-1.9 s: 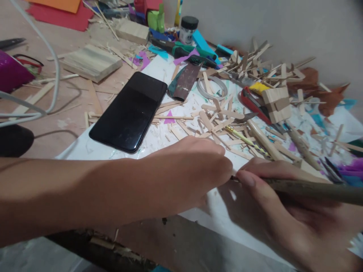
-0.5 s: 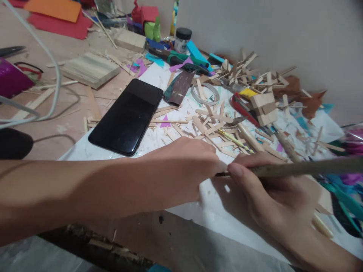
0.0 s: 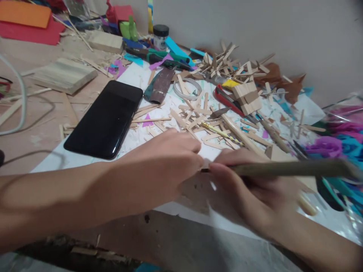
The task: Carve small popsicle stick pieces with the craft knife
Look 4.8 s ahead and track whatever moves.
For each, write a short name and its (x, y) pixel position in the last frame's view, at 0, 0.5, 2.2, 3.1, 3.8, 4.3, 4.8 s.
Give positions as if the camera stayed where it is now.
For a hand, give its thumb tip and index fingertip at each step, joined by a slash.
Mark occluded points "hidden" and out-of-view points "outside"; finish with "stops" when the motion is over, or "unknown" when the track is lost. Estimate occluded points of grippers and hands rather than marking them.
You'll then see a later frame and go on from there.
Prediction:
wooden-handled craft knife: (272, 169) (260, 154) (279, 154) (261, 156) (250, 145) (255, 150) (249, 148)
small popsicle stick piece: hidden hidden (201, 169) hidden (204, 173) stops
left hand: (184, 168)/(188, 177) (181, 169)/(186, 174) (179, 164)/(179, 173) (180, 168)/(181, 175) (176, 164)/(182, 172) (178, 169)/(183, 178) (178, 168)/(187, 174)
right hand: (213, 165)/(215, 176) (215, 157)/(214, 171) (238, 146)/(228, 162) (212, 153)/(212, 169) (207, 147)/(210, 166) (214, 149)/(213, 169) (201, 156)/(207, 174)

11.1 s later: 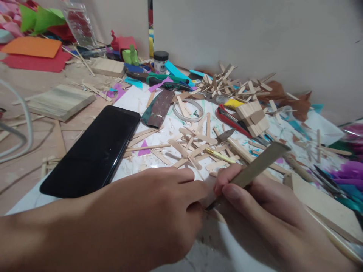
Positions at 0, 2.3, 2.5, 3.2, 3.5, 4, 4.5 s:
wooden-handled craft knife: (250, 173) (234, 176) (228, 175) (235, 175) (233, 174) (233, 174) (236, 173)
small popsicle stick piece: (216, 214) (218, 222) stops
left hand: (192, 211)/(187, 225) (184, 202)/(183, 223) (182, 208)/(175, 227) (184, 214)/(186, 230) (184, 215)/(184, 229) (184, 212)/(180, 228) (186, 210)/(179, 221)
right hand: (224, 184)/(215, 197) (222, 174)/(233, 187) (218, 168)/(228, 180) (232, 161)/(238, 182) (230, 162)/(233, 181) (229, 160)/(237, 182) (230, 163)/(233, 178)

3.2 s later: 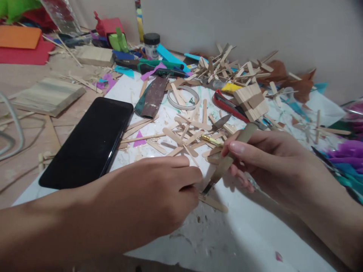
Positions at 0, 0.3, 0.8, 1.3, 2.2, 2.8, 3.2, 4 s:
wooden-handled craft knife: (229, 159) (227, 158) (228, 158) (230, 158) (235, 160) (222, 160) (228, 159) (235, 162)
left hand: (182, 198)/(183, 212) (182, 199)/(182, 211) (182, 197)/(178, 211) (183, 195)/(177, 204) (182, 195)/(180, 210) (178, 193)/(177, 206) unknown
right hand: (226, 145)/(233, 165) (223, 146)/(228, 165) (224, 145)/(232, 166) (224, 147)/(228, 162) (219, 153)/(225, 169) (211, 149)/(225, 167) (224, 144)/(238, 163) (228, 151)/(227, 165)

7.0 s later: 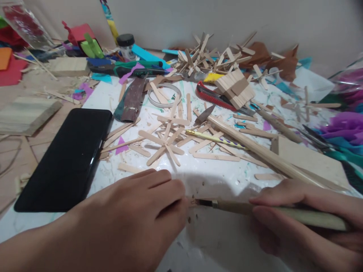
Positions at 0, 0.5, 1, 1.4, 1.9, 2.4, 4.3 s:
wooden-handled craft knife: hidden hidden hidden (249, 205) (244, 203) (243, 202) (295, 206)
small popsicle stick piece: (193, 202) (193, 202) (192, 202) (194, 202) (192, 202) (190, 202) (203, 219)
left hand: (179, 214)/(183, 218) (178, 217)/(178, 222) (172, 220)/(173, 226) (169, 211)/(174, 224) (166, 218)/(171, 228) (160, 204)/(168, 225) (170, 201)/(178, 220)

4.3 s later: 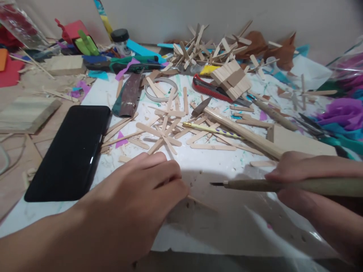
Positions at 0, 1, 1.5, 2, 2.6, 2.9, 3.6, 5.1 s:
wooden-handled craft knife: (286, 187) (252, 168) (241, 162) (230, 155) (245, 169) (234, 159) (219, 159) (257, 218)
right hand: (266, 185)/(262, 175) (191, 182)/(196, 201) (192, 185)/(198, 205) (186, 183)/(198, 198) (186, 190)/(195, 207) (182, 189)/(195, 205) (177, 198)/(191, 199) (215, 200)/(204, 204)

